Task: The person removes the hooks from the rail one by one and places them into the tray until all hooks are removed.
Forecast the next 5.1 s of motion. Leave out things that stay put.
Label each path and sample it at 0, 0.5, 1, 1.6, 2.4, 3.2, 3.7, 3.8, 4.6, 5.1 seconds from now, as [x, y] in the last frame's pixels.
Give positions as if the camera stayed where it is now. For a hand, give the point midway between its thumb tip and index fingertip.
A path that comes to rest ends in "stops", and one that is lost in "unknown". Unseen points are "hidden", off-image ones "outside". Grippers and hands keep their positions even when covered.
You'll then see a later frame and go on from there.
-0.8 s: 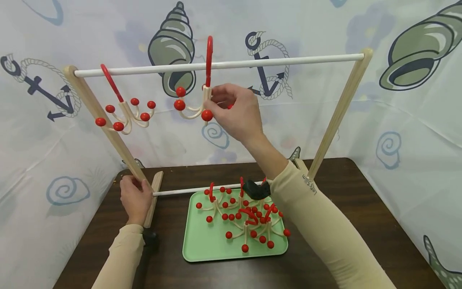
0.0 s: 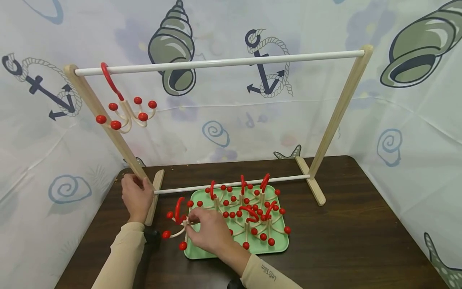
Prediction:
cream multi-prong hanger with red hook and ball tips: [184, 224] [195, 216] [199, 214] [202, 213] stops
cream multi-prong hanger with red hook and ball tips: [125, 105] [125, 105] [125, 105] [125, 105] [125, 105] [125, 105] [126, 108] [127, 108] [169, 90] [194, 179]
right hand: [182, 223] [193, 214] [196, 211] [195, 204] [161, 152] [114, 106] [118, 108] [120, 110] [161, 91] [184, 179]

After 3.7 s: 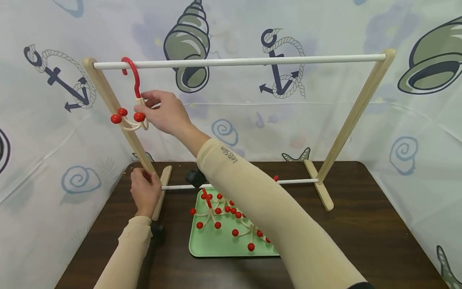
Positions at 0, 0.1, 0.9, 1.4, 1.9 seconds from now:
cream multi-prong hanger with red hook and ball tips: [140, 103] [141, 103] [184, 87] [205, 176] [214, 236]
right hand: [134, 103] [135, 105] [177, 87] [196, 176] [205, 233]

